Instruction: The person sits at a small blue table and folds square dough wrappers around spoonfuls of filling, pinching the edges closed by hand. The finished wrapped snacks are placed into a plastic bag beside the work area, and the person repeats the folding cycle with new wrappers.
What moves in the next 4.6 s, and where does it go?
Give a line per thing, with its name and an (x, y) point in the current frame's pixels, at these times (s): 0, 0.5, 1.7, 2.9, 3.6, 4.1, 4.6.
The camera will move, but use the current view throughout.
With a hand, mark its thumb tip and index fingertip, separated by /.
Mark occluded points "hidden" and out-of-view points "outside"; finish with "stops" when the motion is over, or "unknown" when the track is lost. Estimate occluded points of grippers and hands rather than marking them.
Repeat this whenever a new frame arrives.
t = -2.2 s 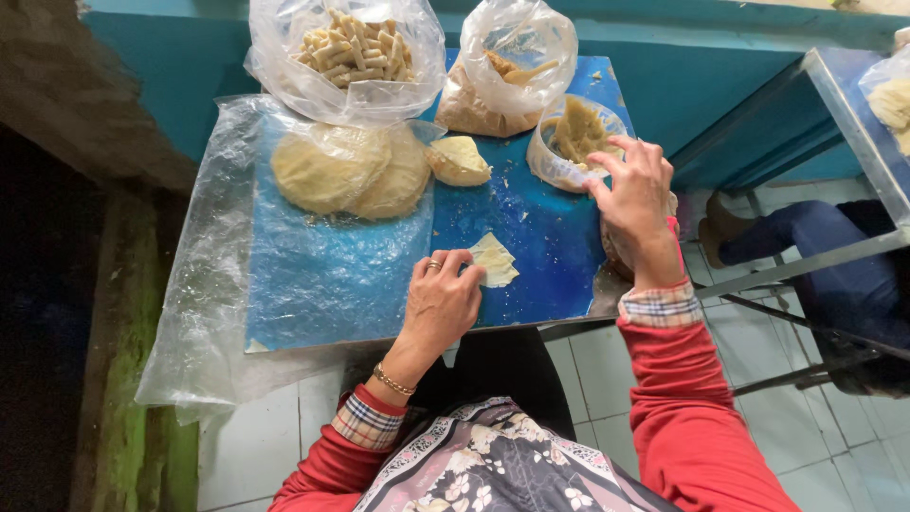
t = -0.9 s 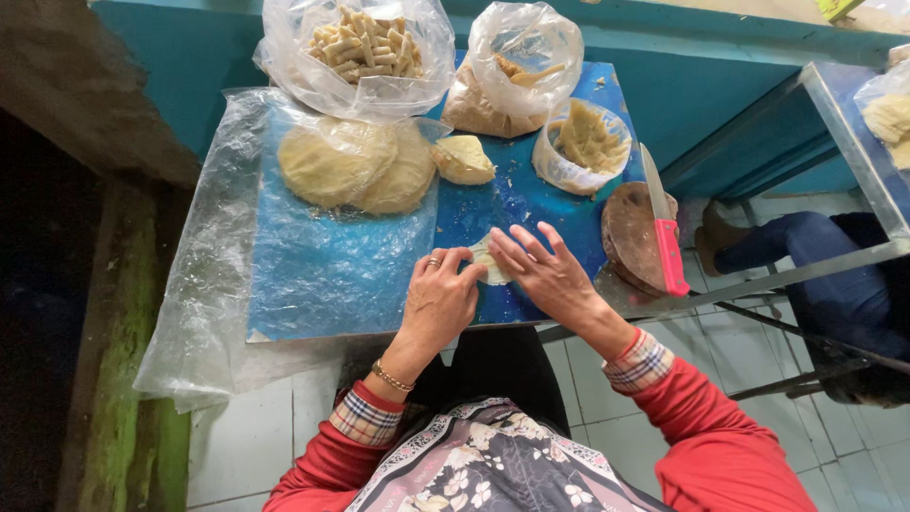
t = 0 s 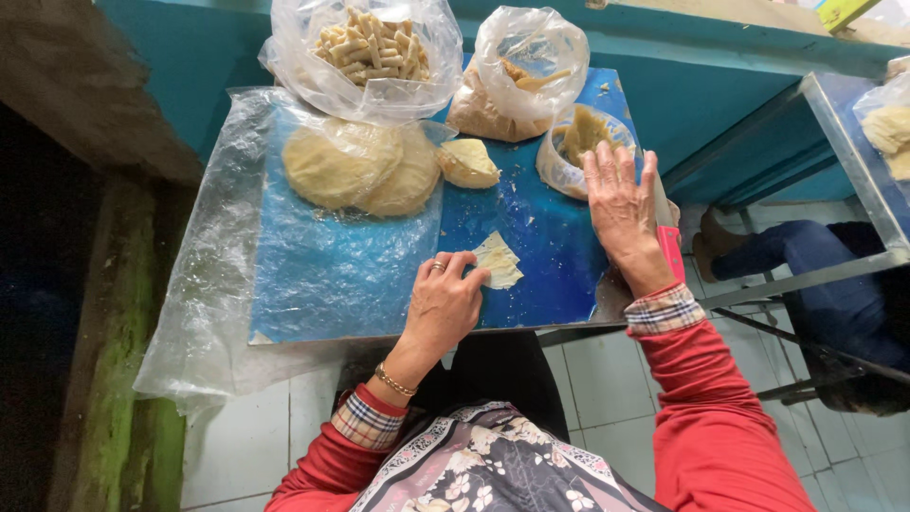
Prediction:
small plastic spoon: (542, 81) (538, 83) (513, 258) (530, 78) (538, 82) stops
right hand: (596, 184)/(588, 153) (549, 73)/(555, 66) (532, 255)/(528, 251) (549, 62)/(548, 60) (510, 280)/(518, 273) (497, 296)/(501, 274) (494, 276)/(502, 268)

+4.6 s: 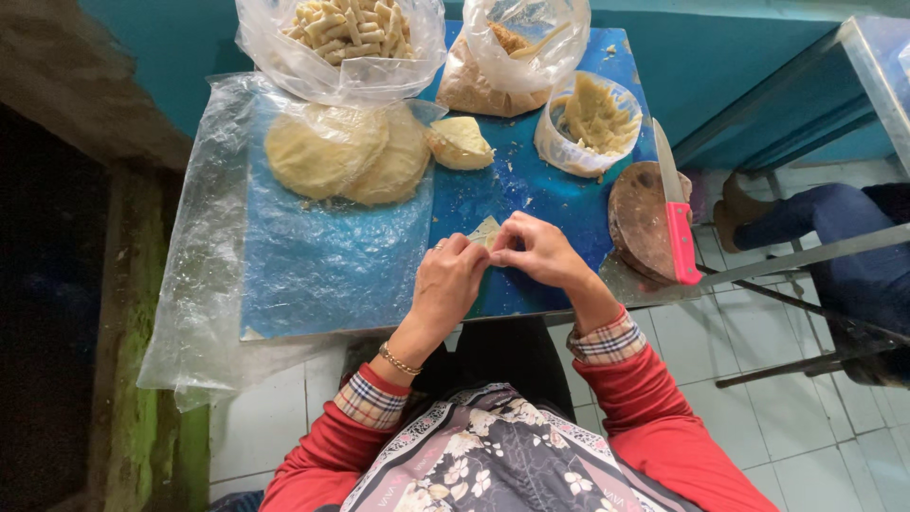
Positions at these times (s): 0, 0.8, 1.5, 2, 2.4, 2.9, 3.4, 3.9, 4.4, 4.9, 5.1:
small plastic spoon: (535, 47) (535, 47) (535, 47) (535, 47) (535, 47) (535, 47) (535, 47) (533, 61) (528, 38) (515, 188) (508, 232)
square dough wrapper: (489, 253) (496, 275) (497, 271) (495, 269) (491, 263) (483, 198) hidden hidden hidden hidden hidden
left hand: (487, 260)/(482, 260) (475, 238)/(478, 235) (489, 278)/(486, 282) (486, 274)/(486, 274) (487, 269)/(485, 256) (488, 256)/(482, 245) (497, 269)/(495, 254) (495, 271)/(491, 252) (494, 268)/(489, 257) (466, 242)/(471, 227) (475, 249)/(490, 229)
right hand: (493, 258)/(501, 249) (499, 283)/(504, 281) (498, 289)/(503, 282) (498, 282)/(505, 273) (497, 280)/(498, 262) (503, 205)/(501, 194) outside (536, 67)/(549, 42) (545, 31)/(548, 38) (544, 188)/(546, 189) (522, 228)/(530, 229)

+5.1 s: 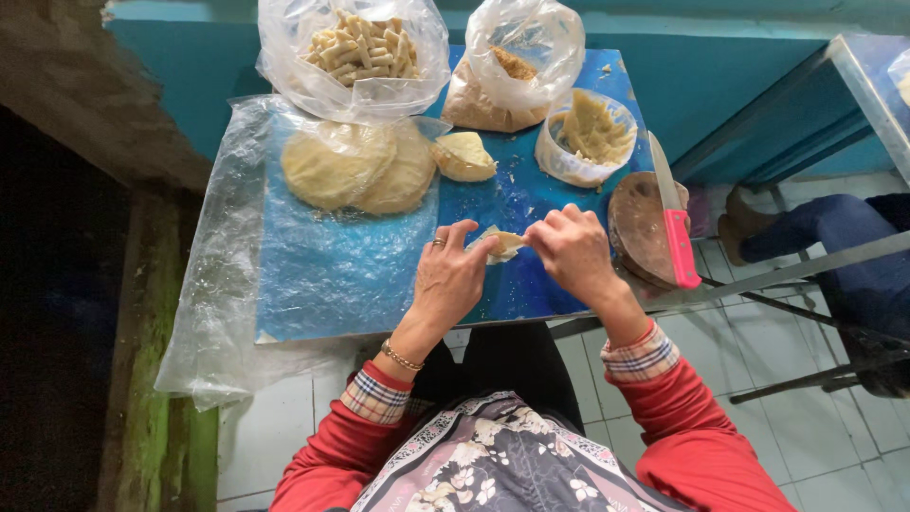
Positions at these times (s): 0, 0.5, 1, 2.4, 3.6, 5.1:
small plastic spoon: (512, 242) (508, 238) (551, 56) (531, 62) stops
left hand: (480, 259)/(494, 240) (478, 269)/(493, 254) (477, 266)/(472, 253) (488, 261)/(483, 249) (494, 261)/(491, 266) (499, 265)/(496, 265)
right hand: (526, 239)/(533, 239) (533, 236)/(529, 234) (574, 56)/(574, 63) (497, 266)/(494, 250) (504, 270)/(509, 263) (538, 248)/(499, 239)

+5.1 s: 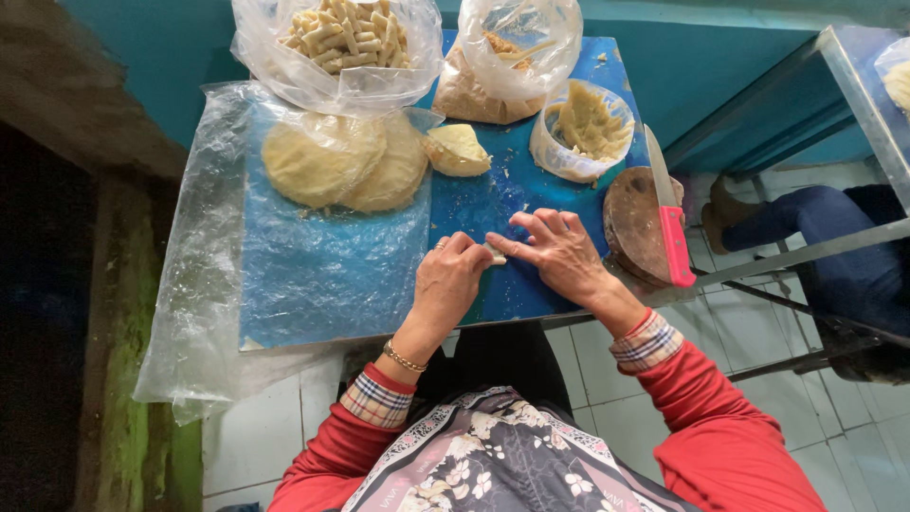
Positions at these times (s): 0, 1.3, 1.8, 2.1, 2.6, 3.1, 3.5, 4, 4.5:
square dough wrapper: hidden hidden (466, 138) (468, 120) (468, 199) (469, 225) (476, 216) (430, 212) (464, 229)
left hand: (489, 262)/(486, 262) (470, 240)/(478, 231) (476, 243)/(482, 234) (467, 238)/(476, 229) (465, 220)/(465, 210) (466, 223)/(468, 221) (451, 224)/(457, 225) (416, 216)/(423, 216) (445, 234)/(451, 234)
right hand: (528, 244)/(489, 236) (478, 70)/(468, 55) (463, 148)/(465, 133) (473, 112)/(469, 117) (487, 195)/(485, 191) (480, 231)/(478, 221) (516, 204)/(507, 204) (491, 260)/(475, 240) (502, 214)/(482, 211)

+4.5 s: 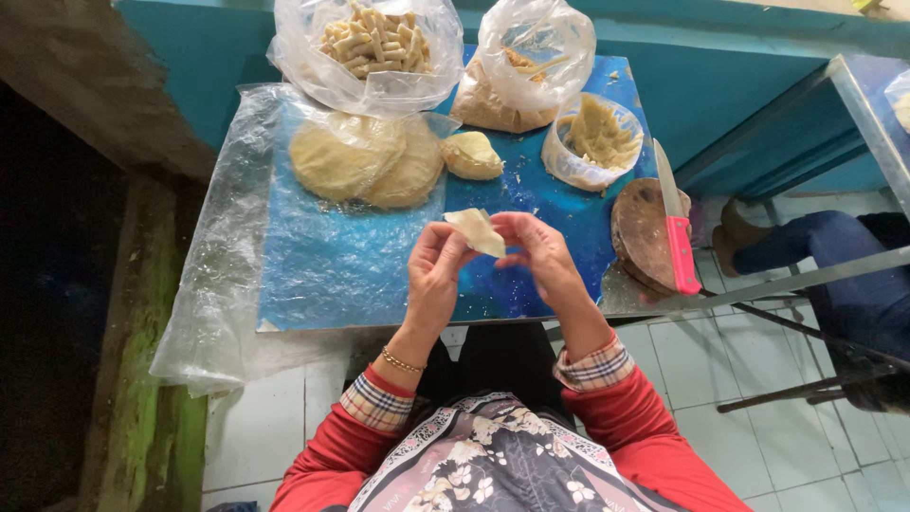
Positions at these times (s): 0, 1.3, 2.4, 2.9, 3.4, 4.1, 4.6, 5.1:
left hand: (457, 236)/(463, 236) (470, 257)/(469, 252) (468, 257)/(471, 243) (470, 263)/(475, 245) (471, 264)/(477, 245) (471, 260)/(478, 246) (475, 269)/(480, 249) (474, 270)/(479, 254)
right hand: (513, 220)/(494, 217) (596, 182)/(599, 169) (600, 176)/(601, 169) (524, 245)/(476, 231) (537, 221)/(501, 199) (555, 176)/(569, 148) (558, 67)/(562, 60) (541, 63)/(536, 61)

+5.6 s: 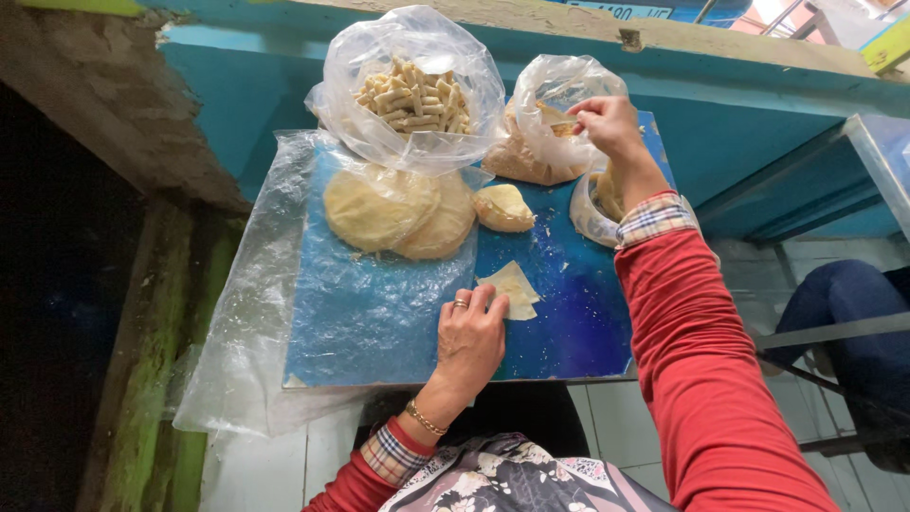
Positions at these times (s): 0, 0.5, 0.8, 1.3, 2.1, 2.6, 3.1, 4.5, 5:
small plastic spoon: (564, 125) (561, 209) (524, 288) (524, 293) (570, 131) hidden hidden hidden hidden
left hand: (498, 316)/(502, 303) (487, 299)/(495, 287) (486, 308)/(502, 290) (490, 316)/(506, 294) (493, 313)/(486, 305) (486, 299)/(479, 297) (489, 308)/(488, 292) (495, 288)/(494, 289) (492, 269)/(488, 273)
right hand: (576, 113)/(564, 111) (602, 214)/(589, 209) (552, 285)/(541, 281) (558, 297)/(545, 286) (586, 122)/(586, 123) (524, 311)/(535, 306) (518, 311)/(528, 305) (505, 295)/(510, 289) (503, 302)/(508, 291)

